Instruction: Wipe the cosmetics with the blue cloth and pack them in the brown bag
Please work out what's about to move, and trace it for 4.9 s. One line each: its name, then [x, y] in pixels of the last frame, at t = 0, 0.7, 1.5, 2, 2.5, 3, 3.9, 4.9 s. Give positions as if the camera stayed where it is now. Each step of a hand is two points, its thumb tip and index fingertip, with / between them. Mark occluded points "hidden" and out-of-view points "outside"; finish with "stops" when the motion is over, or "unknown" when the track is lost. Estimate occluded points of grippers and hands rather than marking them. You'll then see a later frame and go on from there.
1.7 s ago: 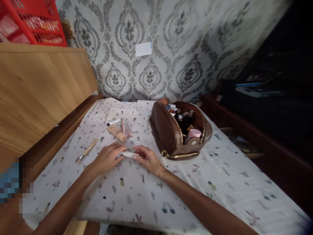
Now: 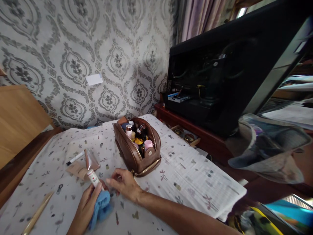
blue cloth: [101, 208] [96, 207] [137, 167] [128, 163] [129, 163] [129, 163] [128, 164] hidden
white tube with red-banded cap: [94, 178] [107, 183] [160, 138] [148, 135] [140, 135] [129, 135] [137, 146] hidden
left hand: [102, 184]/[104, 188] [96, 179]/[97, 187] [131, 164]/[138, 152] [129, 162]/[138, 154] [129, 161]/[138, 156] [128, 162]/[138, 155] [128, 164]/[139, 154] [95, 172]/[98, 168]
right hand: [103, 181]/[111, 184] [107, 186]/[110, 182] [166, 142]/[165, 137] [151, 135]/[147, 133] [140, 135]/[139, 136] [132, 133]/[128, 135] [135, 134]/[132, 139] [108, 179]/[120, 189]

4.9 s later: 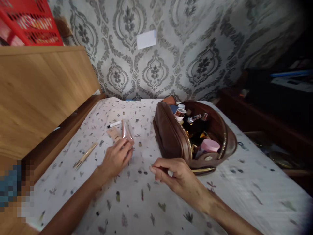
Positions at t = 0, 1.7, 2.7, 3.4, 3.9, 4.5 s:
blue cloth: hidden [136, 158] [127, 153] [119, 145] [131, 159] [130, 157]
wooden-handled makeup brush: [86, 155] [146, 146] [142, 157] [144, 154] [145, 156] [147, 154]
left hand: [131, 148]/[133, 144] [139, 159]/[140, 155] [134, 156]/[136, 153] [128, 148]/[127, 147] [140, 168]/[133, 159] [134, 157]/[130, 156]
right hand: [148, 167]/[158, 182] [144, 166]/[146, 164] [140, 175]/[142, 169] [145, 170]/[145, 162] [146, 172]/[145, 164] [148, 166]/[154, 164]

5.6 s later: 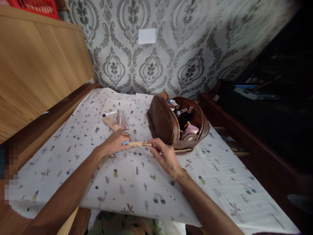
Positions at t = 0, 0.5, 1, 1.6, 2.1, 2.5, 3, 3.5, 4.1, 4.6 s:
blue cloth: [125, 142] [126, 144] [129, 142] [126, 147] [135, 145] [149, 136] [170, 124] hidden hidden hidden
wooden-handled makeup brush: [137, 144] [138, 145] [140, 144] [145, 143] [163, 141] [226, 125] [199, 119] [194, 117] hidden hidden
pink bottle with silver cap: [173, 104] [173, 104] [173, 104] [173, 104] [173, 104] [173, 104] [173, 104] [176, 109] [167, 109] [166, 110]
left hand: [132, 145]/[128, 145] [133, 147]/[129, 146] [136, 149]/[135, 139] [137, 146]/[131, 149] [144, 139]/[144, 140] [170, 126]/[186, 122] [166, 129]/[191, 126] [177, 99]/[184, 102] [166, 100]/[168, 103] [164, 101]/[168, 102]
right hand: [149, 146]/[147, 144] [149, 145]/[151, 145] [149, 145]/[149, 145] [159, 141]/[157, 139] [192, 147]/[187, 142] [250, 140]/[249, 137] [206, 127]/[200, 126] [204, 125]/[197, 125] [190, 122]/[187, 127] [185, 121]/[180, 123]

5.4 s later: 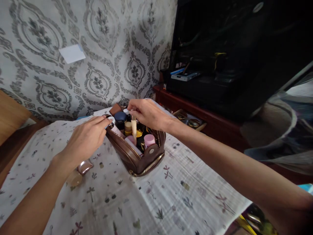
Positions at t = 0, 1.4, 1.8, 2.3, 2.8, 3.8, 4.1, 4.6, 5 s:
blue cloth: hidden hidden [93, 145] [40, 184] [64, 159] [95, 206] [88, 211] [60, 193] [77, 198]
white tube with black cap: [61, 159] [61, 159] [61, 159] [61, 159] [68, 152] [100, 175] [96, 181] [89, 198] [97, 192]
pink bottle with silver cap: [116, 130] [119, 129] [114, 124] stops
left hand: [102, 127]/[112, 122] [106, 124]/[116, 117] [93, 133]/[102, 123] [29, 171]/[38, 164] [70, 153]/[68, 149] [95, 188]/[95, 180] [85, 202]/[92, 196] [60, 189]/[70, 181] [86, 191]/[92, 187]
right hand: [132, 111]/[128, 114] [131, 123]/[125, 127] [140, 127]/[135, 131] [113, 202]/[108, 211] [101, 197]/[98, 200] [93, 209]/[97, 184] [91, 213]/[94, 194] [91, 228]/[90, 203] [95, 217]/[95, 193]

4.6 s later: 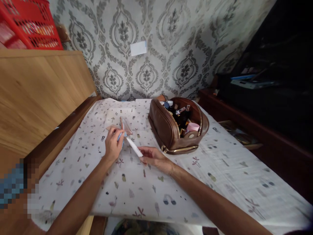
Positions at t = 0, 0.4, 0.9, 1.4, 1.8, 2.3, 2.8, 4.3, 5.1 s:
blue cloth: [121, 136] [130, 143] [142, 153] [133, 145] [132, 147] [131, 150] [130, 150] [147, 161] [153, 152]
white tube with black cap: [134, 148] [139, 147] [134, 140] [140, 150] [141, 147] [140, 147] [139, 146] [166, 149] [198, 112]
left hand: [123, 133]/[126, 132] [135, 142]/[137, 142] [144, 150]/[145, 151] [135, 142]/[136, 143] [136, 144]/[136, 147] [136, 150]/[133, 151] [137, 150]/[134, 150] [161, 160]/[153, 164] [159, 152]/[160, 155]
right hand: [139, 160]/[134, 151] [141, 157]/[138, 147] [140, 157]/[141, 150] [141, 153]/[140, 149] [145, 147]/[145, 145] [146, 144]/[147, 142] [148, 145]/[143, 142] [169, 143]/[165, 144] [205, 118]/[207, 119]

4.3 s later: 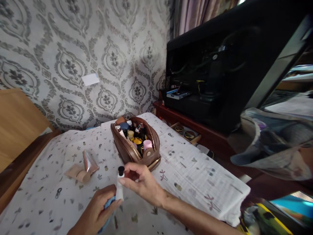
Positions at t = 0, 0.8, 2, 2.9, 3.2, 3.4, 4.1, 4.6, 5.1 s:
blue cloth: [108, 208] [119, 186] [120, 184] [119, 183] [110, 184] [103, 185] [72, 178] [81, 173] [93, 197]
white tube with black cap: [120, 185] [142, 133] [133, 143] hidden hidden hidden hidden hidden hidden
shiny rose-gold tube: [90, 162] [90, 162] [90, 162] [90, 162] [90, 162] [90, 162] [90, 162] [93, 159] [106, 196]
left hand: [122, 197]/[118, 206] [126, 182]/[128, 185] [126, 180]/[128, 182] [124, 179]/[129, 182] [123, 181]/[125, 185] [110, 170]/[113, 174] [84, 162]/[79, 167] [94, 151]/[92, 151] [95, 201]/[106, 184]
right hand: [117, 180]/[120, 178] [148, 138]/[149, 139] [142, 151]/[139, 154] [122, 173]/[117, 176] [109, 188]/[106, 192] [111, 185]/[109, 192] [117, 188]/[116, 194] [117, 194]/[114, 195] [114, 187]/[113, 183]

